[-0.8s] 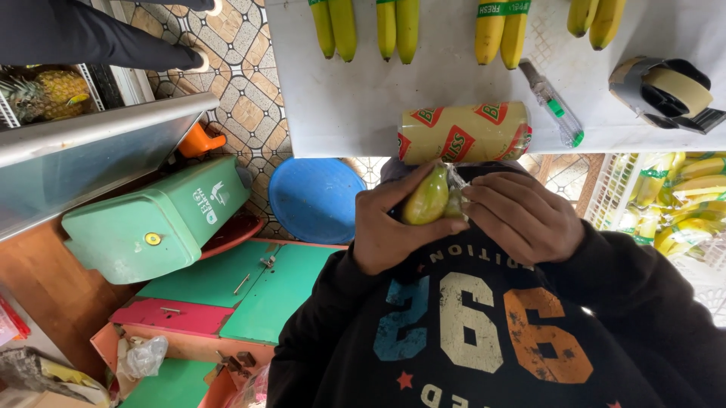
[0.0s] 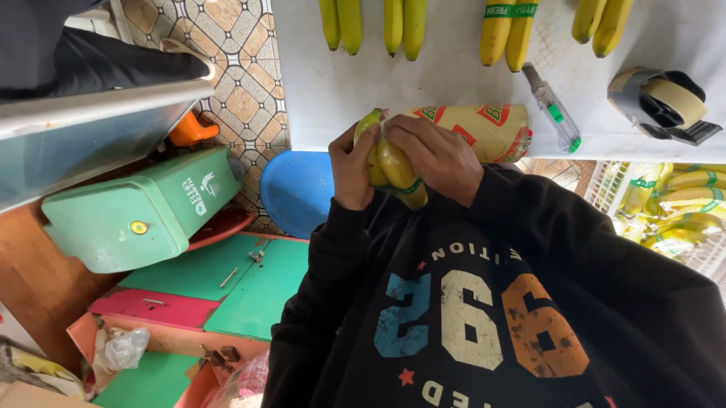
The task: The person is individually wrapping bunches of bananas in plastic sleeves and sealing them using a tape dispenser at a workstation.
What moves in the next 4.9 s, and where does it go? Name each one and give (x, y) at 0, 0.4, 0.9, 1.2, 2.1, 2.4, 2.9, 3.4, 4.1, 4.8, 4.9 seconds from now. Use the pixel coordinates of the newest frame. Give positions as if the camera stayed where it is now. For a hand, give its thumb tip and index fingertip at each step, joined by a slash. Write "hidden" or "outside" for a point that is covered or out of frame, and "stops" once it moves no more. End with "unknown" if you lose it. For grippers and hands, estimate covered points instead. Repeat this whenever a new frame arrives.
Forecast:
banana bunch with green band in clear plastic wrap: (391, 164) (387, 162) (377, 174) (377, 181) (369, 185) (367, 176) (375, 164) (379, 163) (376, 182) (381, 215) (378, 214)
left hand: (380, 120)/(381, 112) (381, 125)/(382, 113) (365, 150)/(375, 134) (364, 164)/(378, 148) (349, 172)/(368, 136) (357, 154)/(367, 130) (360, 145)/(383, 139) (365, 140)/(383, 127) (342, 171)/(373, 116) (337, 197)/(382, 163) (337, 198)/(382, 153)
right hand: (401, 140)/(386, 129) (402, 141)/(403, 102) (391, 142)/(386, 167) (385, 162)/(386, 166) (392, 172)/(388, 176) (398, 164)/(396, 172) (411, 168)/(411, 180) (426, 179)/(426, 192) (408, 187)/(403, 189) (409, 197)/(403, 194) (399, 198)/(392, 191)

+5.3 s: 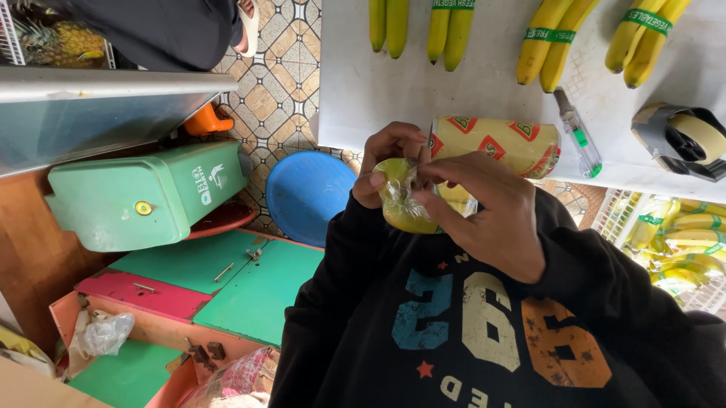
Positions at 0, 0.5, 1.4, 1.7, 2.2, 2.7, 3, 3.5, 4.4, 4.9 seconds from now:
banana bunch with green band in clear plastic wrap: (415, 199) (411, 202) (416, 168) (429, 168) (445, 157) (457, 151) (463, 146) (470, 131) (464, 129) (465, 127)
left hand: (378, 178)/(426, 138) (374, 175)/(416, 140) (359, 110)/(389, 105) (385, 104)/(427, 93) (431, 133)/(415, 98) (434, 118)/(422, 120) (428, 125)/(424, 122) (455, 143)/(462, 131) (440, 110)/(415, 94) (418, 114)/(416, 106)
right hand: (417, 190)/(418, 170) (423, 191)/(413, 186) (440, 150)/(423, 133) (439, 165)/(426, 146) (470, 129)/(437, 135) (484, 138)/(467, 129) (487, 132)/(475, 123) (494, 122)/(487, 111) (488, 122)/(484, 106) (483, 119)/(485, 112)

